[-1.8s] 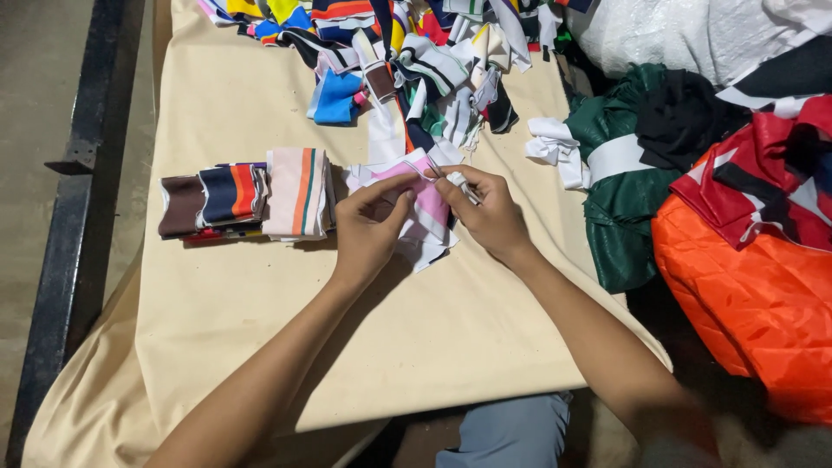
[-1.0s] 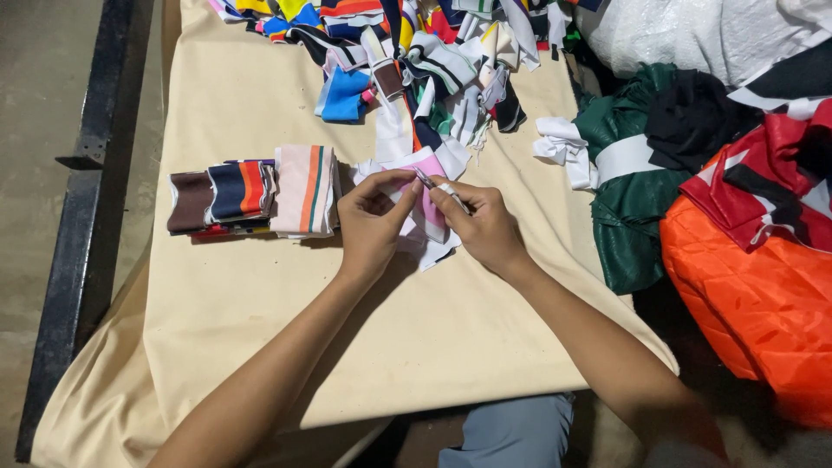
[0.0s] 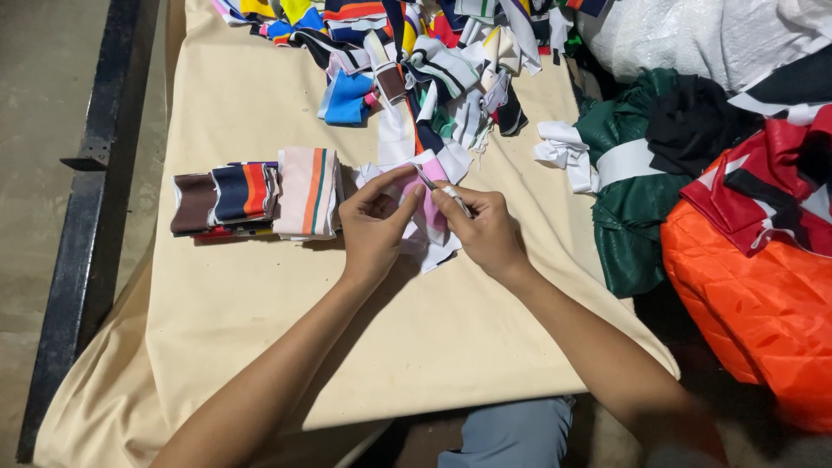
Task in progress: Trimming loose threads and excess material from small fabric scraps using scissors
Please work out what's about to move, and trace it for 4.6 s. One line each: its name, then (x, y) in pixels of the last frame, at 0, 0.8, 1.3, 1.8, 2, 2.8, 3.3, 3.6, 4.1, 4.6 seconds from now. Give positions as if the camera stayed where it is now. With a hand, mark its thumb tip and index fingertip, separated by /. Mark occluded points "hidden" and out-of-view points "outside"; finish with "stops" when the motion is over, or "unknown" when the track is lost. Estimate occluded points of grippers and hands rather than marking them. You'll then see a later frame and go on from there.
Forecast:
right hand: (435, 193)/(427, 212) (434, 190)/(444, 232) (429, 191)/(432, 225) (431, 192)/(437, 231) (426, 187)/(431, 232) (423, 187)/(430, 231) (437, 188)/(438, 224) (434, 188)/(440, 229) (429, 187)/(434, 230) (430, 190)/(428, 222)

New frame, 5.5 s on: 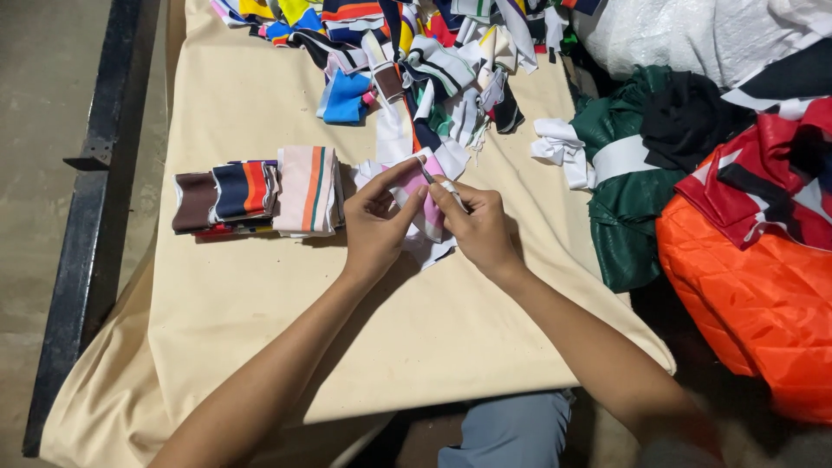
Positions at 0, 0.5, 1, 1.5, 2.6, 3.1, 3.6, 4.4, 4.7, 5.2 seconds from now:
right hand: (422, 183)/(420, 216) (420, 182)/(420, 219) (428, 186)/(423, 212) (426, 187)/(424, 218) (428, 188)/(415, 193) (428, 189)/(417, 204) stops

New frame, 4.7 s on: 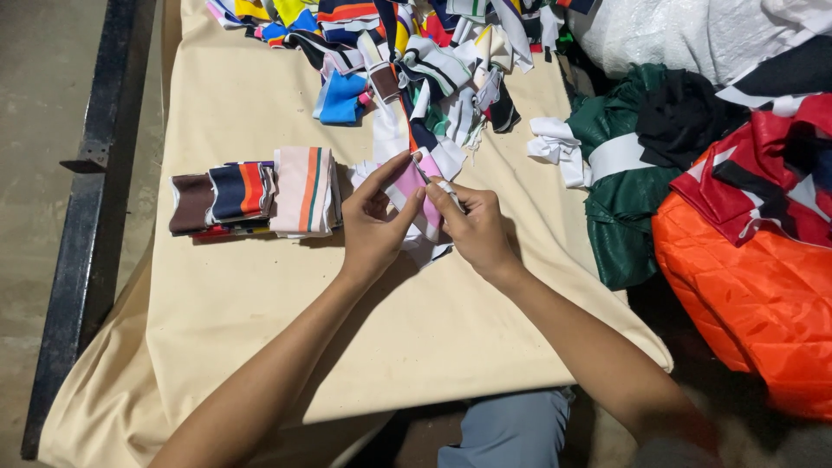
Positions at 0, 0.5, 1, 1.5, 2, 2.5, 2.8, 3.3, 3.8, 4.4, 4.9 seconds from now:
left hand: (426, 193)/(405, 148) (426, 193)/(407, 148) (426, 194)/(408, 149) (426, 195)/(408, 150) (413, 182)/(402, 152) (418, 186)/(406, 155) (420, 186)/(409, 155) stops
right hand: (423, 188)/(414, 206) (425, 187)/(416, 209) (428, 189)/(417, 204) (425, 187)/(416, 208) (432, 190)/(424, 205) (423, 188)/(424, 216) (423, 187)/(431, 220) (428, 190)/(429, 216) (426, 191)/(418, 201) stops

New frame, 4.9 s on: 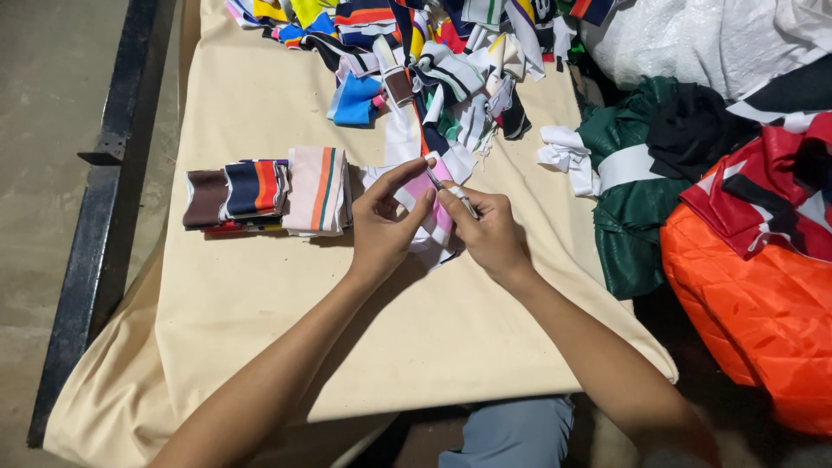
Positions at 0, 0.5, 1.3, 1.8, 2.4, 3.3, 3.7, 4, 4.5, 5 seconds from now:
small thread snips with white-wrapped handle: (455, 192) (455, 193) (468, 187) (490, 180) (469, 187) (463, 190) (461, 195) (462, 195) stops
pink and white fabric scrap: (433, 196) (433, 197) (439, 196) (448, 203) (441, 201) (433, 206) (432, 204) (429, 200) stops
left hand: (435, 193)/(423, 156) (434, 193)/(421, 156) (428, 179)/(426, 162) (440, 193)/(440, 184) (439, 202)/(419, 167) (429, 212)/(421, 162) (429, 205)/(424, 182) (426, 203)/(413, 167) (436, 207)/(385, 139) (409, 197)/(370, 145)
right hand: (437, 194)/(427, 206) (442, 197)/(436, 215) (455, 187)/(450, 213) (464, 173)/(470, 187) (441, 201)/(443, 187) (441, 198)/(440, 198) (433, 208)/(436, 202) (427, 212)/(431, 204) (440, 207)/(442, 200) (442, 207)/(440, 191)

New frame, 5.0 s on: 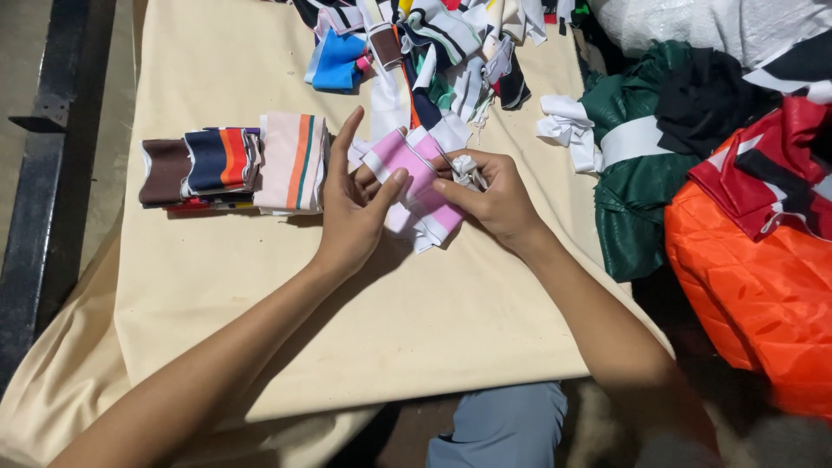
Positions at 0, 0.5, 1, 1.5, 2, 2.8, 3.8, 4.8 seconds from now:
small thread snips with white-wrapped handle: (460, 168) (498, 143) (463, 168) (461, 170) (458, 178) (456, 171) (436, 180) (437, 178)
pink and white fabric scrap: (415, 179) (435, 176) (417, 177) (420, 180) (423, 179) (419, 182) (414, 175) (412, 172)
left hand: (398, 175)/(354, 115) (408, 169)/(419, 210) (406, 172)/(400, 163) (412, 178)/(412, 156) (425, 187)/(416, 156) (416, 176)/(408, 159) (415, 177)/(401, 156) (418, 177)/(402, 151)
right hand: (435, 186)/(433, 168) (465, 153)/(467, 139) (429, 184)/(433, 166) (429, 183)/(433, 166) (426, 185)/(429, 183) (437, 166)/(425, 163) (436, 189)/(423, 193) (429, 180)/(418, 191)

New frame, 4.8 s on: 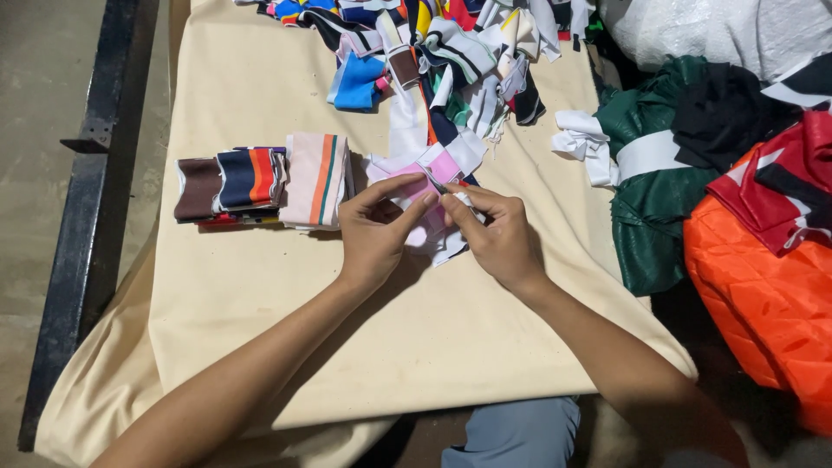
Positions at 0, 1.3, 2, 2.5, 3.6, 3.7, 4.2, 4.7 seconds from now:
left hand: (435, 194)/(420, 169) (437, 199)/(423, 166) (438, 199)/(407, 148) (440, 203)/(410, 151) (447, 207)/(419, 154) (448, 208)/(420, 153) stops
right hand: (446, 197)/(435, 208) (446, 196)/(437, 189) (450, 200)/(441, 195) stops

